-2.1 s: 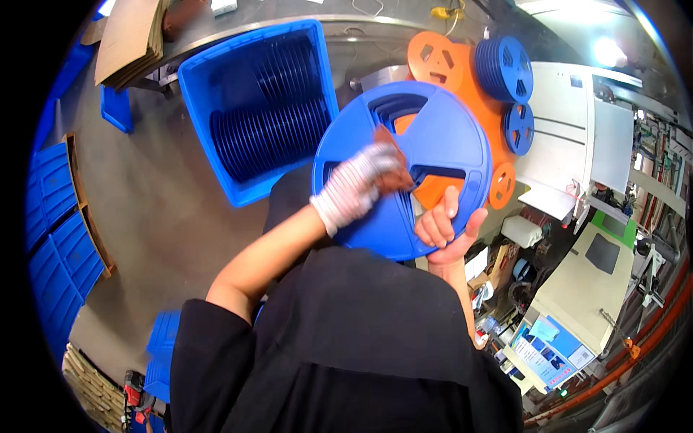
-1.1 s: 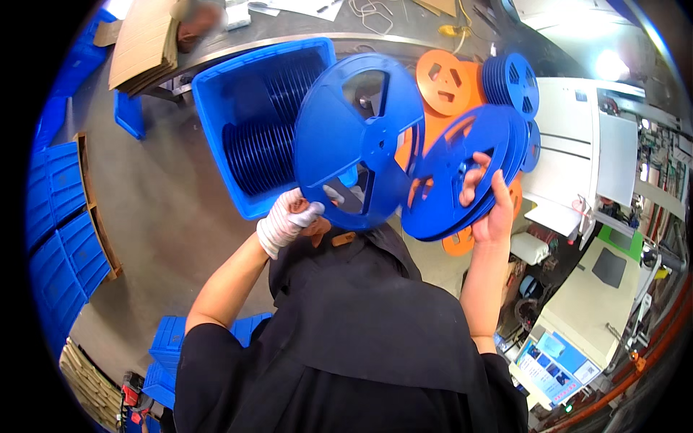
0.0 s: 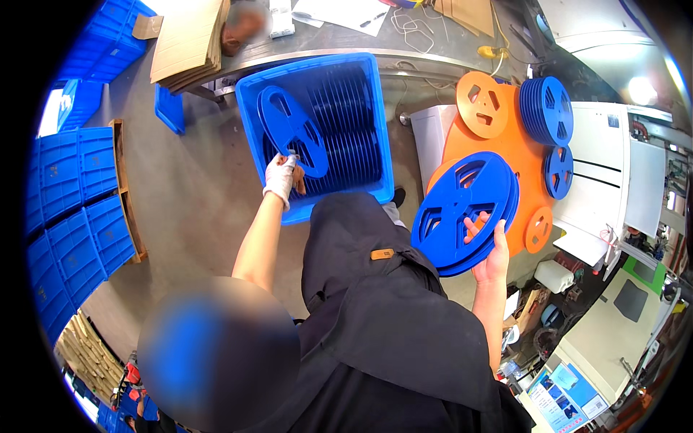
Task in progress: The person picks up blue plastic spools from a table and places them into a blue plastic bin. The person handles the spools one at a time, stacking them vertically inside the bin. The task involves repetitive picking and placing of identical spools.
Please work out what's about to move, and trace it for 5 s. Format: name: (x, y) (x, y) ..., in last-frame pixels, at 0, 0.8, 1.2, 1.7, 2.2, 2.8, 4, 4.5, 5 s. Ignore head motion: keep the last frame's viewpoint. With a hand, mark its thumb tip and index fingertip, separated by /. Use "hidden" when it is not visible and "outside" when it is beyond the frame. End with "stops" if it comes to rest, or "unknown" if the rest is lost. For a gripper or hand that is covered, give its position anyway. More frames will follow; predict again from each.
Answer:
brown wiping cloth: (298, 180) (296, 172) (366, 146) (400, 160) (357, 197) (372, 234) (303, 168) (318, 171) (382, 131)
blue plastic spool: (292, 131) (313, 121) hidden hidden hidden hidden hidden hidden hidden
blue plastic spool: (461, 209) (481, 201) (460, 189) (442, 204) (462, 195) (431, 150) (292, 131) (303, 128) hidden
blue plastic spool: (469, 216) (483, 206) (461, 192) (443, 208) (463, 200) (489, 197) (490, 218) (486, 214) (459, 182)
left hand: (294, 156)/(295, 156) (285, 143)/(293, 161) (362, 136)/(363, 132) (409, 186)/(421, 177) (362, 193)/(377, 180) (369, 216)/(378, 203) (292, 155)/(288, 153) (309, 157)/(301, 150) (375, 136)/(371, 114)
right hand: (504, 221)/(485, 214) (534, 243)/(514, 223) (530, 249)/(509, 240) (515, 246)/(491, 241) (533, 240)/(514, 230) (541, 212)/(517, 192) (547, 223)/(516, 216) (544, 226)/(515, 217) (538, 232)/(513, 237)

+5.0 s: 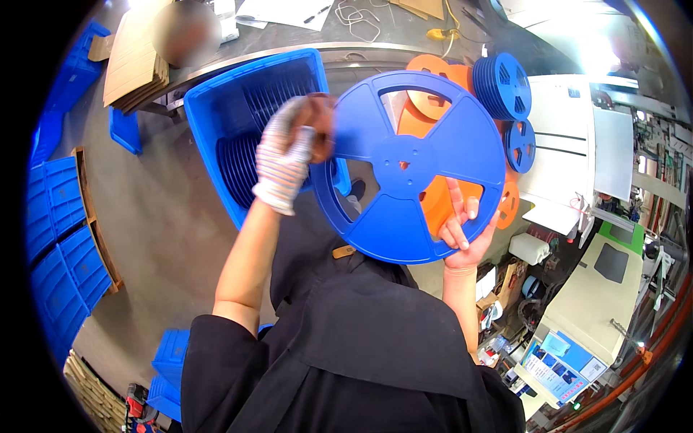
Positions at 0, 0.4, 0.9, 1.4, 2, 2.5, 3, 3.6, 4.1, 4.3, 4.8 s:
brown wiping cloth: (319, 126) (358, 144) (400, 157) (290, 174) (298, 242) (285, 237) (250, 203) (265, 178) (276, 207) (296, 225) (306, 251)
blue plastic spool: (407, 167) (388, 182) (384, 190) (414, 162) (345, 148) (320, 148) (228, 156) (246, 134) hidden hidden hidden
left hand: (313, 131)/(307, 110) (376, 173)/(393, 152) (387, 187)/(405, 172) (317, 195)/(336, 170) (300, 213)/(309, 211) (283, 211)/(292, 210) (240, 191)/(239, 192) (257, 164)/(254, 163) (273, 199)/(272, 201) (295, 229)/(292, 225) (313, 250)/(304, 245)
right hand: (499, 208)/(472, 216) (481, 216)/(450, 232) (476, 216)/(450, 231) (506, 191)/(488, 202) (478, 189)/(452, 181) (376, 229)/(363, 219) (412, 222)/(403, 223) (414, 240)/(408, 240) (426, 212)/(424, 212) (441, 156)/(443, 155) (473, 66)/(475, 75)

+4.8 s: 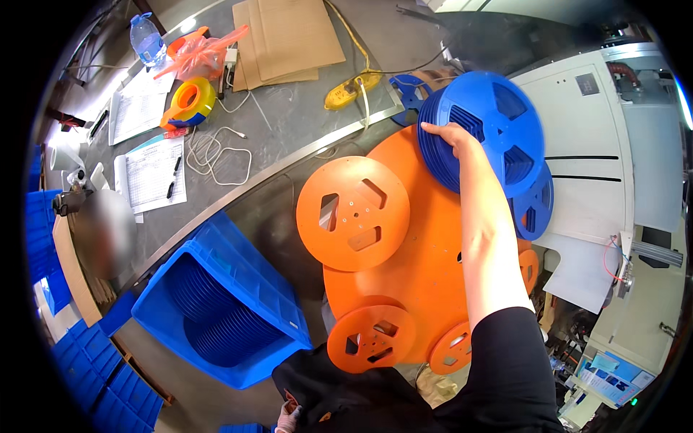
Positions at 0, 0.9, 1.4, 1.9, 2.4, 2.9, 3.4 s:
brown wiping cloth: (291, 406) (241, 370) outside outside outside outside outside
stack of blue spools: (482, 135) (408, 319) outside outside outside outside outside
blue plastic spool: (494, 132) (384, 342) outside outside outside (186, 416) (189, 403)
left hand: (297, 406)/(290, 399) (245, 379)/(241, 367) outside outside outside outside (206, 432)/(205, 422)
right hand: (420, 126)/(432, 129) (469, 375)/(454, 348) outside outside outside outside outside

